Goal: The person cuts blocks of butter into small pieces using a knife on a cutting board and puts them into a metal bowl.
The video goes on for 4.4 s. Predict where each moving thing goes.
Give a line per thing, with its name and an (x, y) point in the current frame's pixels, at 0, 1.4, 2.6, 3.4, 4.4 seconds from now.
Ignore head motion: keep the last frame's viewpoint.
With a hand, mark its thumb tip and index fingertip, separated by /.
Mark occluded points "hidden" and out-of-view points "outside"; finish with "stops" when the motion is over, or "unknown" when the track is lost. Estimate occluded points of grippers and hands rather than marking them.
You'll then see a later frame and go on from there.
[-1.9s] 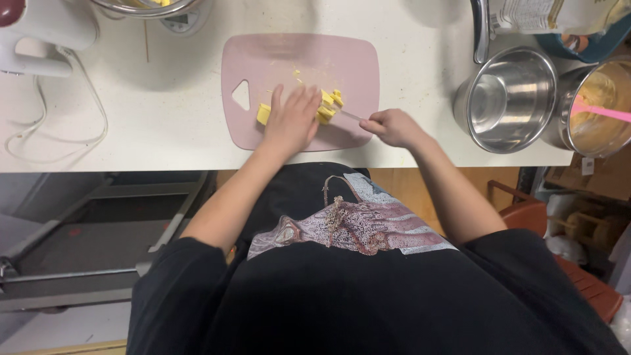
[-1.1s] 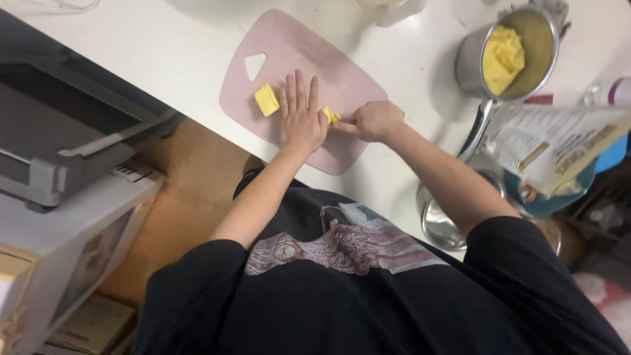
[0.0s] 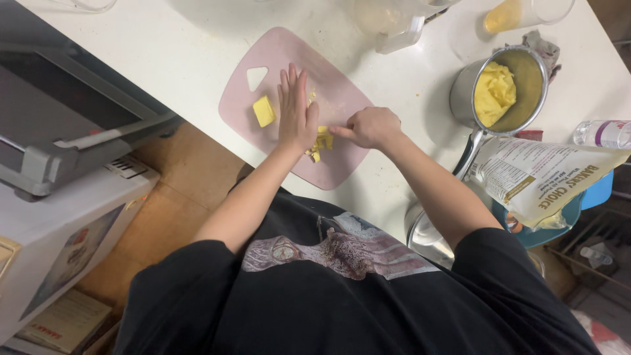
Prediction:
left hand: (314, 106)/(304, 73) (311, 105)/(308, 77) (315, 108)/(312, 76) (311, 108)/(308, 80) (307, 116)/(305, 86)

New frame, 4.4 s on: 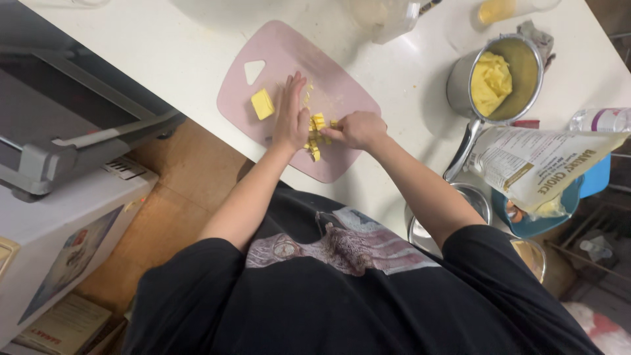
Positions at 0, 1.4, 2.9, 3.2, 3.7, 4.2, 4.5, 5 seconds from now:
small metal knife: (323, 133) (310, 122) (300, 138) (298, 135) (296, 136) (298, 136) (302, 141) (318, 142)
left hand: (304, 110)/(302, 81) (333, 83)/(345, 67) (280, 126)/(304, 104) (276, 130)/(302, 104) (270, 134)/(298, 112) (274, 134)/(301, 112) (274, 137)/(300, 114) (282, 159)/(300, 129)
right hand: (323, 136)/(343, 140) (314, 129)/(312, 146) (307, 151)/(304, 166) (302, 149)/(302, 166) (299, 144)/(301, 164) (302, 145)/(303, 164) (307, 147)/(308, 164) (322, 145)/(334, 158)

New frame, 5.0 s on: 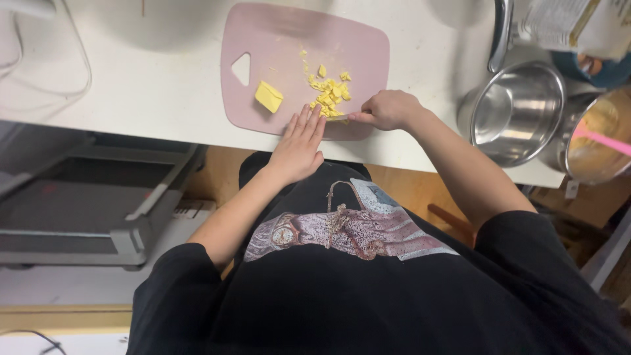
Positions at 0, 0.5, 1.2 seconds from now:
small metal knife: (343, 117) (346, 113) (355, 101)
left hand: (318, 153)/(320, 115) (328, 147)/(323, 111) (338, 130)/(333, 95)
right hand: (349, 118)/(367, 122) (351, 112)/(365, 115) (362, 100)/(378, 106)

